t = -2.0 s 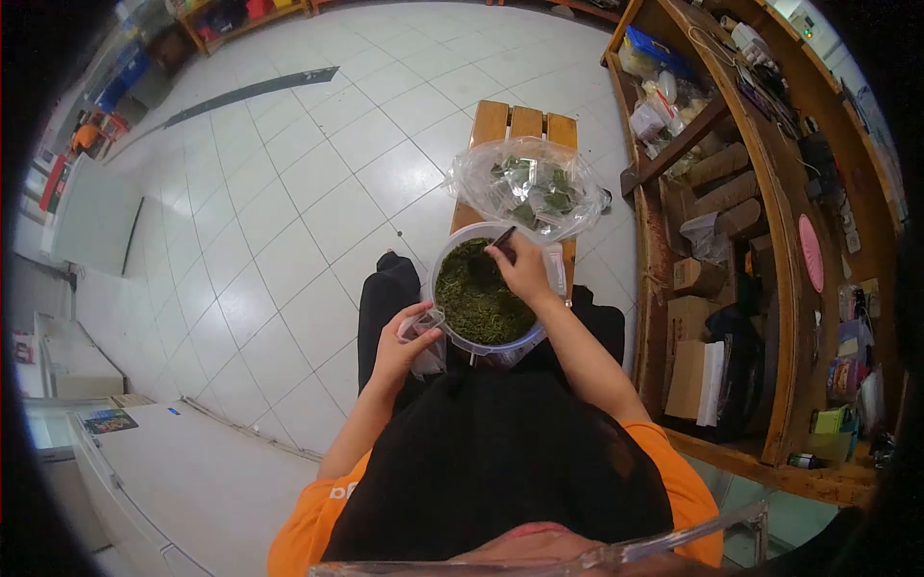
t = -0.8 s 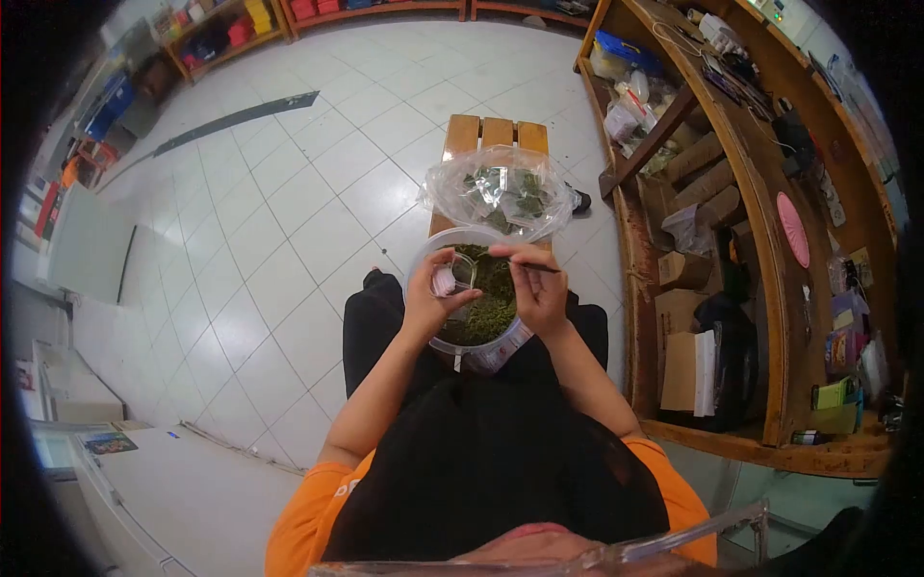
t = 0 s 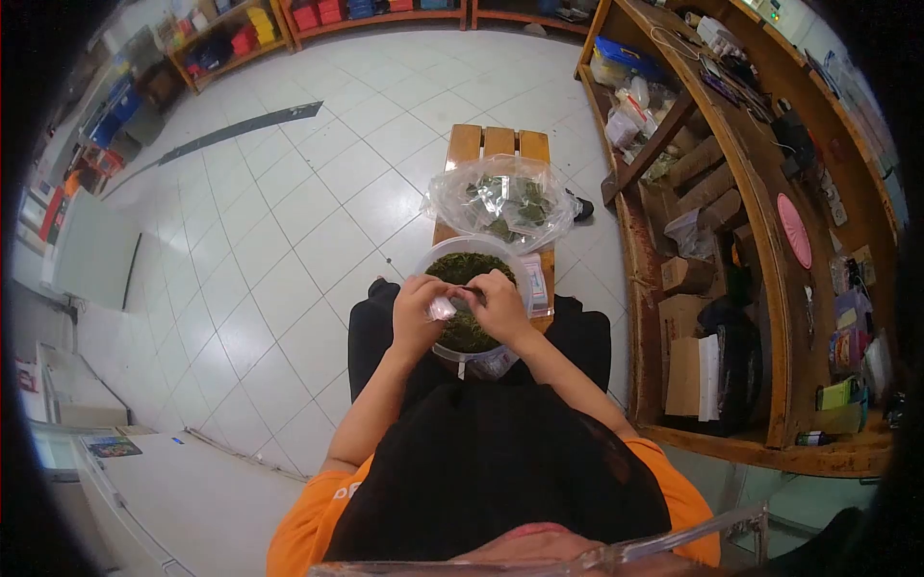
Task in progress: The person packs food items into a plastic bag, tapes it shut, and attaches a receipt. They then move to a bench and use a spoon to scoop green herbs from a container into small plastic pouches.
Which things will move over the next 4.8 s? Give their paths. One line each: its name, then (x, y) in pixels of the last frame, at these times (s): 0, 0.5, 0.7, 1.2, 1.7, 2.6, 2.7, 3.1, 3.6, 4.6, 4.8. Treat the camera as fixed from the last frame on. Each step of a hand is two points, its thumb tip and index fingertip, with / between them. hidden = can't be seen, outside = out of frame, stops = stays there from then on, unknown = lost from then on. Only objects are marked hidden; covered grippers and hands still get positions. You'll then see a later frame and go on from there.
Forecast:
black spoon: (478, 293) (517, 255) (481, 292) (493, 284) (474, 292) (475, 269) (476, 269) (491, 264) (486, 274) (464, 291) (506, 253)
stack of empty clear pouches: (440, 309) (439, 318) (446, 326) (446, 304) (437, 305) (385, 293) (383, 293) (399, 296) (454, 295) (429, 306) (423, 299)
small clear plastic pouch: (459, 310) (510, 219) hidden hidden hidden hidden hidden hidden hidden hidden hidden
small clear plastic pouch: hidden hidden hidden (459, 281) (449, 286) (403, 279) (400, 279) (415, 283) (470, 282) (451, 311) (470, 260)
left hand: (446, 304)/(449, 291) (443, 283)/(446, 262) (455, 291)/(474, 281) (462, 292)/(450, 286) (442, 299)/(433, 297) (415, 293)/(390, 252) (412, 295)/(386, 254) (429, 303)/(402, 255) (478, 304)/(461, 263) (437, 303)/(437, 289) (441, 289)/(432, 262)
right hand: (461, 295)/(464, 289) (497, 247)/(490, 248) (466, 299)/(466, 287) (469, 292)/(473, 285) (472, 297)/(472, 285) (472, 268)/(473, 262) (467, 275)/(470, 269) (489, 255)/(490, 257) (486, 276)/(489, 265) (461, 295)/(463, 290) (481, 247)/(481, 259)

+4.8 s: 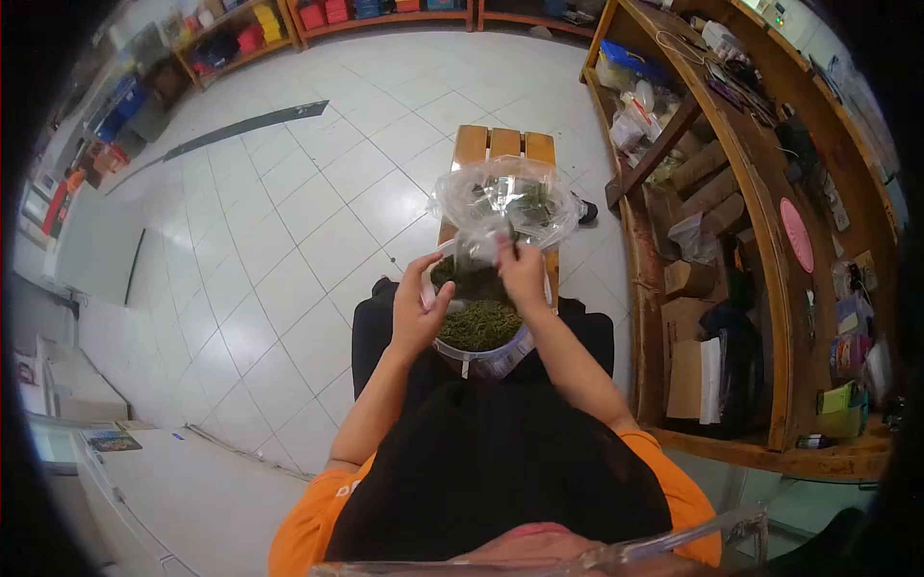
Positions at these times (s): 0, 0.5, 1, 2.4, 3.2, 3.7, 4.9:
black spoon: (513, 252) (481, 285) (499, 286) (491, 288) (503, 272) (482, 288) (501, 277)
stack of empty clear pouches: (430, 297) (448, 319) (440, 312) (409, 291) (463, 297) (442, 295) (449, 329)
small clear plastic pouch: hidden hidden (462, 291) (427, 279) (479, 287) (459, 290) hidden
left hand: (448, 287)/(439, 260) (458, 297)/(464, 273) (463, 298)/(461, 272) (448, 300)/(416, 253) (486, 309)/(468, 268) (463, 293)/(446, 269) (455, 290)/(458, 268)
right hand: (488, 247)/(487, 259) (479, 291)/(475, 281) (479, 286)/(484, 278) (484, 288)/(487, 290) (516, 256)/(517, 259) (476, 294)/(474, 283) (478, 276)/(479, 275)

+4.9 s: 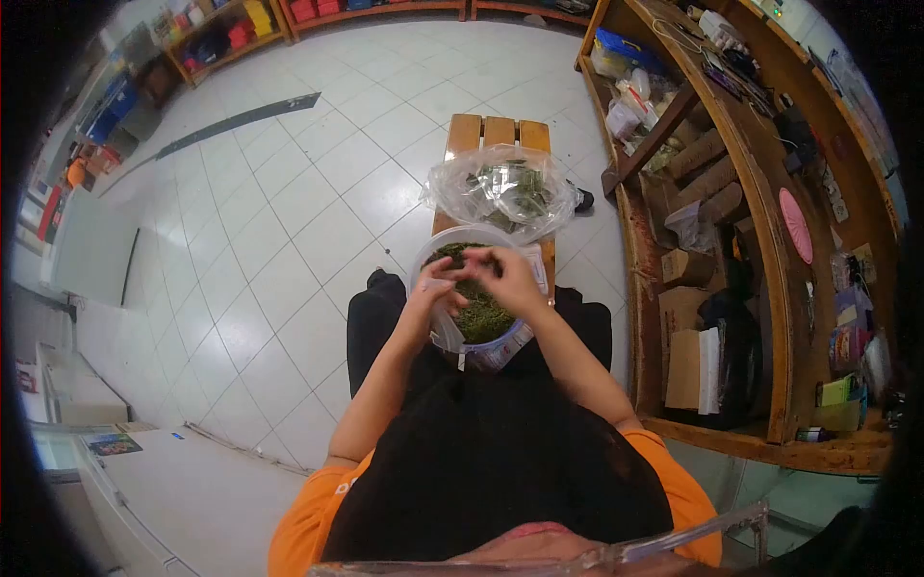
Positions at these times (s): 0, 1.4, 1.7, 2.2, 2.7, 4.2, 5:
black spoon: (495, 268) (475, 288) (478, 269) (491, 267) (503, 253) (503, 250) (486, 283)
stack of empty clear pouches: (443, 322) (443, 309) (402, 288) (402, 289) (457, 286) (436, 309) (438, 303)
small clear plastic pouch: hidden (455, 289) (421, 272) (422, 273) (474, 275) hidden hidden
left hand: (448, 282)/(452, 259) (456, 310)/(456, 272) (439, 290)/(408, 248) (439, 294)/(405, 247) (481, 295)/(462, 256) (443, 275)/(439, 251) (462, 289)/(452, 280)
right hand: (472, 267)/(473, 266) (460, 295)/(455, 273) (473, 266)/(473, 265) (489, 256)/(486, 263) (520, 236)/(521, 237) (482, 241)/(484, 248) (464, 287)/(469, 281)

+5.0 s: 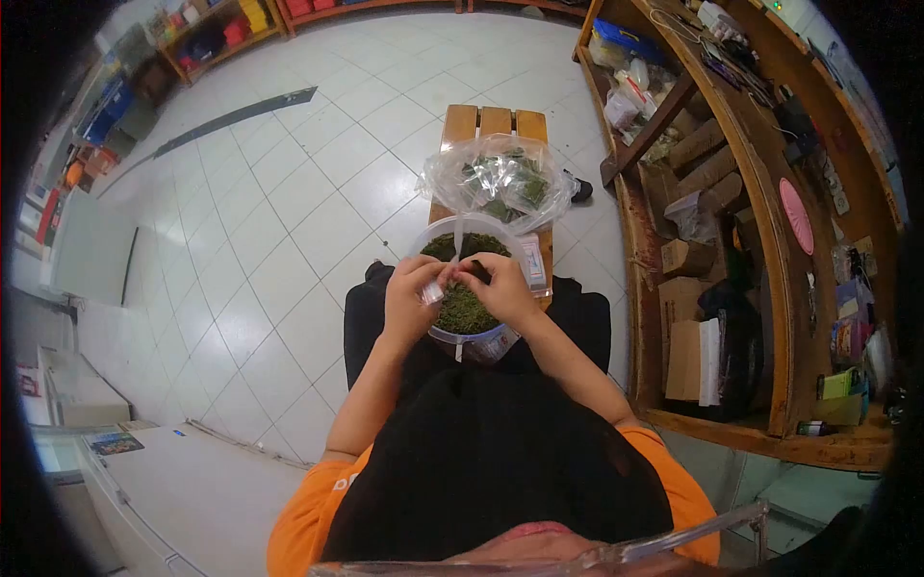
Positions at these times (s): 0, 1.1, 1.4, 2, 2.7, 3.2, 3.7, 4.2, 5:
black spoon: (481, 273) (480, 267) (482, 262) (500, 251) (477, 267) (479, 271) (472, 266) (467, 276) (476, 273)
stack of empty clear pouches: (432, 293) (388, 276) (399, 280) (407, 278) (432, 277) (412, 285) (416, 289) (424, 296) (437, 315)
small clear plastic pouch: (458, 245) (404, 263) (415, 264) (423, 265) (448, 265) (441, 280) (444, 286) (442, 291) hidden
left hand: (456, 279)/(446, 270) (425, 278)/(390, 233) (436, 284)/(402, 238) (439, 285)/(410, 241) (464, 283)/(434, 246) (430, 272)/(426, 271) (433, 273)/(429, 271) (436, 281)/(435, 278) (440, 273)/(439, 251)
right hand: (458, 277)/(463, 270) (474, 267)/(486, 270) (480, 254)/(482, 260) (505, 236)/(498, 246) (477, 265)/(474, 255) (463, 271)/(459, 260) (444, 267)/(467, 274) (445, 281)/(448, 276) (454, 276)/(457, 260)

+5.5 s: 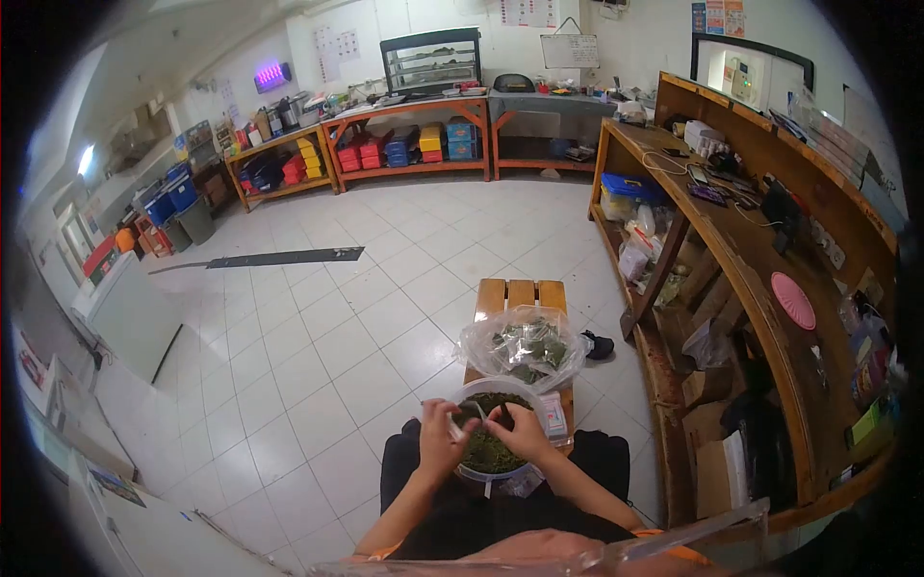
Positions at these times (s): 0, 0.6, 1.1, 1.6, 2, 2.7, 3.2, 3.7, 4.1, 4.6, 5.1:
black spoon: (504, 417) (494, 425) (498, 419) (501, 417) (531, 399) (494, 419) (499, 423) (528, 393) (495, 428) (509, 419) (497, 420)
stack of empty clear pouches: (453, 428) (461, 431) (463, 436) (432, 424) (453, 426) (463, 422) (458, 433) (457, 429) (470, 457) (449, 427) (462, 432)
small clear plastic pouch: (472, 413) (473, 415) (474, 419) (445, 410) (463, 414) (474, 411) (476, 430) (493, 393) (526, 354) stops
left hand: (463, 413)/(447, 404) (465, 427)/(457, 424) (473, 440)/(472, 405) (460, 430)/(440, 395) (476, 434)/(458, 397) (489, 428)/(467, 396) (464, 430)/(464, 422) (468, 416)/(458, 394) (479, 434)/(493, 418) (459, 415)/(449, 404) (466, 425)/(458, 427)
right hand: (487, 424)/(493, 419) (489, 425)/(492, 420) (485, 427)/(486, 413) (495, 415)/(494, 415) (541, 382)/(536, 390) (489, 426)/(486, 419) (488, 421)/(484, 410) (507, 377)/(502, 398) (483, 436)/(484, 424) (491, 421)/(494, 415) (491, 424)/(495, 419)

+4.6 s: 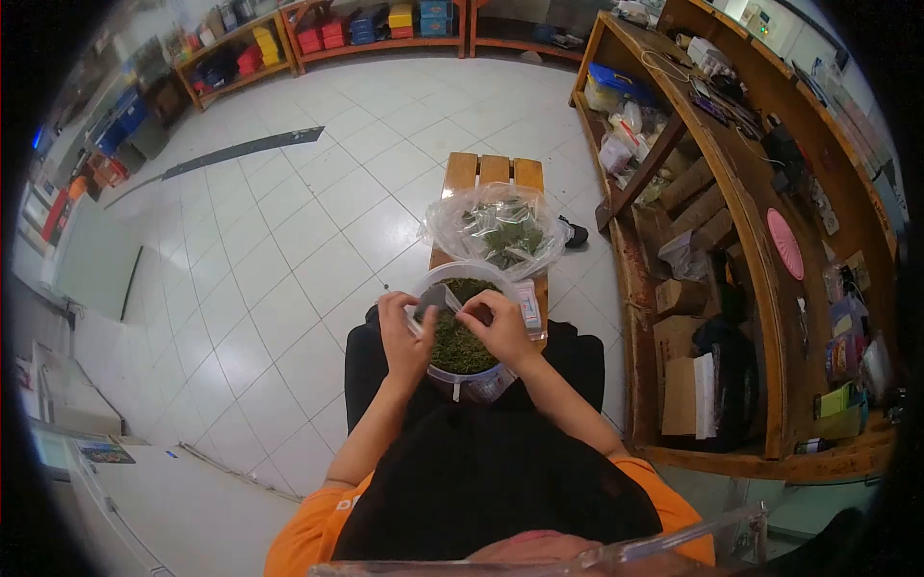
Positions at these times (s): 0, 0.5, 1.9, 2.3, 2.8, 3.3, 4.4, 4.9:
black spoon: (484, 314) (469, 315) (510, 292) (475, 303) (484, 311) (467, 321) (484, 317) (469, 324)
stack of empty clear pouches: (414, 325) (430, 330) (422, 321) (447, 321) (422, 326) (420, 331) (445, 337) (434, 337)
small clear plastic pouch: (437, 301) (444, 306) (437, 312) (464, 313) (450, 324) (445, 336) hidden hidden
small clear plastic pouch: hidden hidden hidden hidden hidden hidden (469, 296) (442, 310)
left hand: (425, 310)/(414, 296) (434, 321)/(425, 324) (448, 332)/(429, 296) (465, 327)/(451, 297) (445, 319)/(434, 303) (436, 321)/(434, 317) (463, 325)/(453, 318) (438, 322)/(429, 328)
right hand: (463, 317)/(466, 309) (463, 320)/(467, 314) (526, 273)/(515, 280) (480, 311)/(478, 306) (467, 312)/(465, 300) (454, 320)/(462, 322) (465, 324)/(471, 317) (470, 320)/(468, 308)

